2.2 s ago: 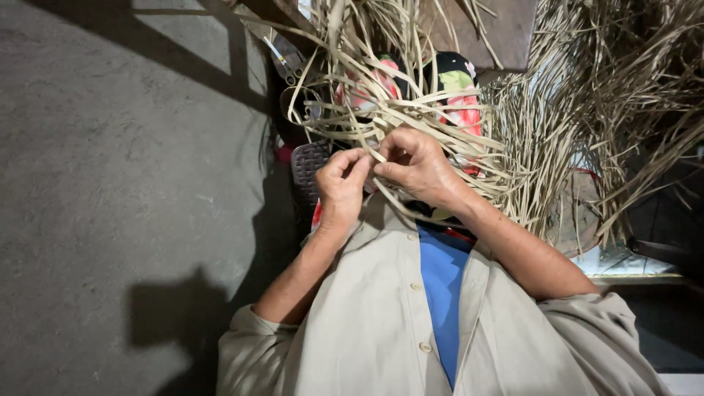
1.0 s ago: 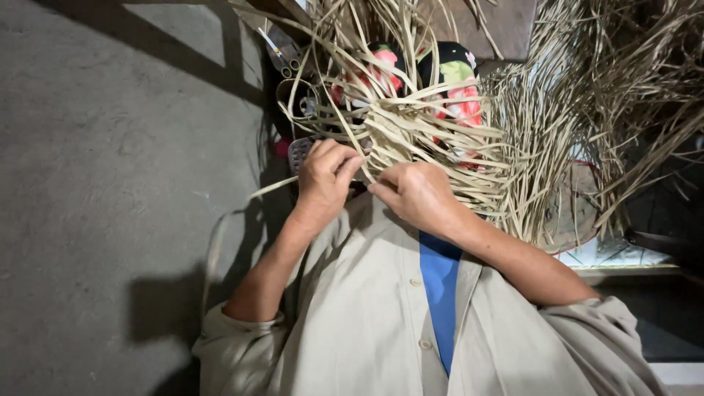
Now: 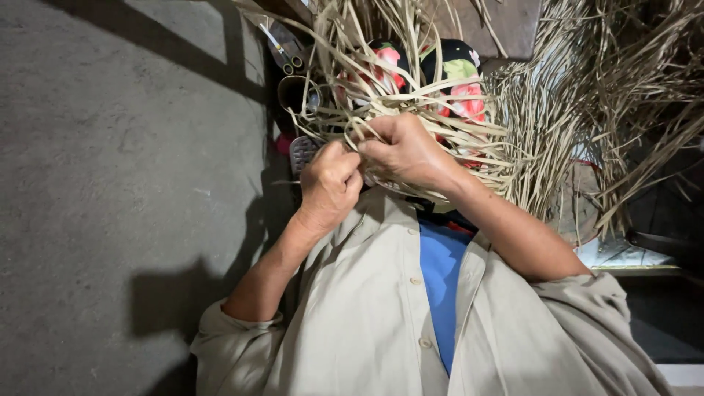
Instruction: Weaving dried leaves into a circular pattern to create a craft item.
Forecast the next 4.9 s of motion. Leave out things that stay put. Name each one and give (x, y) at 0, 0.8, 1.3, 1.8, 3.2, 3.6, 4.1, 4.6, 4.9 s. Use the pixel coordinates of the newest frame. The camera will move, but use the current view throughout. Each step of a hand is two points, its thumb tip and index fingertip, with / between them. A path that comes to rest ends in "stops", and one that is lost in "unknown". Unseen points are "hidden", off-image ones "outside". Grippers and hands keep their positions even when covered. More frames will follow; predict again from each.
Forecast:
left hand: (357, 164)/(358, 169) (366, 157)/(361, 164) (368, 156)/(363, 166) (373, 157)/(361, 168) (372, 156)/(366, 148) (368, 149)/(363, 150) (373, 141)/(361, 159) (395, 209)/(389, 197) (359, 159)/(348, 159)
right hand: (359, 149)/(357, 149) (389, 175)/(399, 170) (387, 167)/(381, 160) (453, 116)/(538, 51) (378, 159)/(374, 140) (372, 163)/(376, 155) (341, 304)/(317, 308) (387, 181)/(397, 167) (388, 176)/(403, 182)

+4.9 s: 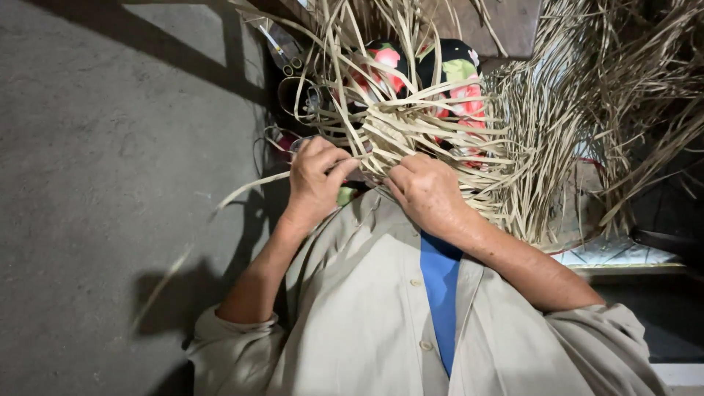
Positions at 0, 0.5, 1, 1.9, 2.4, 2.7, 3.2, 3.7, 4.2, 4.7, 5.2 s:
left hand: (359, 162)/(347, 161) (351, 168)/(350, 169) (348, 159)/(344, 159) (362, 162)/(363, 160) (366, 162)/(363, 164) (361, 165)/(359, 162) (364, 159)/(363, 161) (367, 156)/(365, 161) (365, 157)/(358, 168) (371, 153)/(360, 166) (275, 52)/(274, 63)
right hand: (388, 178)/(403, 184) (363, 162)/(365, 161) (351, 148)/(350, 144) (371, 176)/(384, 174) (376, 157)/(364, 146) (365, 153)/(356, 144) (379, 186)/(385, 178) (380, 177)/(378, 172) (389, 158)/(386, 151) (381, 203)/(392, 169) (400, 190)/(403, 188)

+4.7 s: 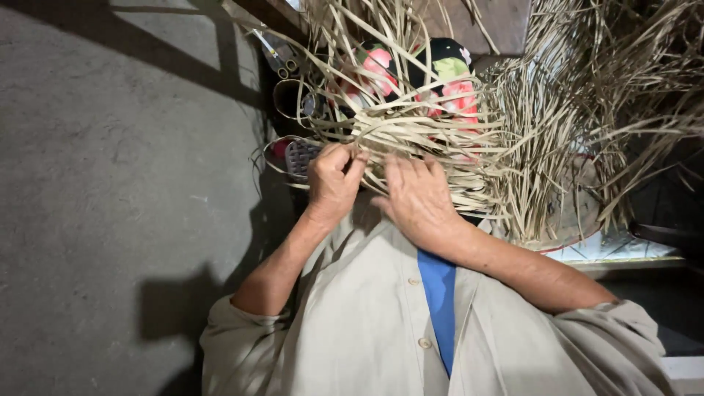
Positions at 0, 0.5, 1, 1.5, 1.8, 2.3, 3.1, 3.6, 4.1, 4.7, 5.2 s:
left hand: (365, 154)/(355, 167) (265, 56)/(266, 66) (359, 153)/(356, 160) (383, 161)/(384, 155) (386, 160)/(389, 151) (378, 149)/(385, 142) (371, 143)/(361, 144) (367, 140)/(360, 153) (370, 140)/(354, 164) (370, 161)/(351, 143) (360, 163)/(362, 160)
right hand: (376, 203)/(386, 169) (395, 189)/(398, 188) (393, 190)/(394, 189) (374, 193)/(388, 179) (380, 179)/(392, 179) (381, 174)/(395, 176) (379, 146)/(368, 129) (355, 168)/(350, 162) (336, 387)/(330, 378) (379, 179)/(394, 173) (356, 153)/(364, 152)

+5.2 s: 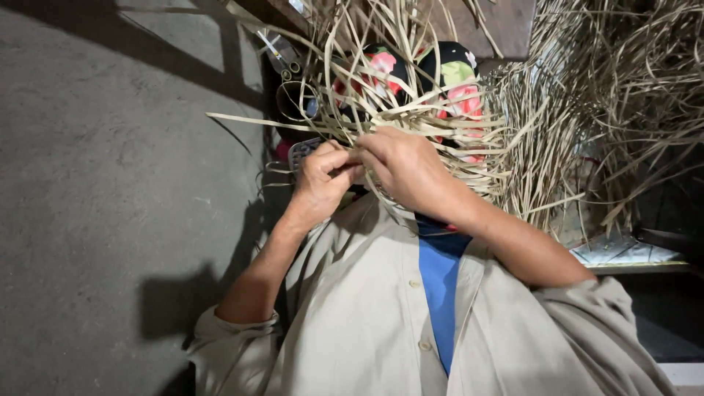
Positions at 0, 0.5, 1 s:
right hand: (360, 156)/(368, 156) (352, 148)/(358, 143) (382, 163)/(378, 156)

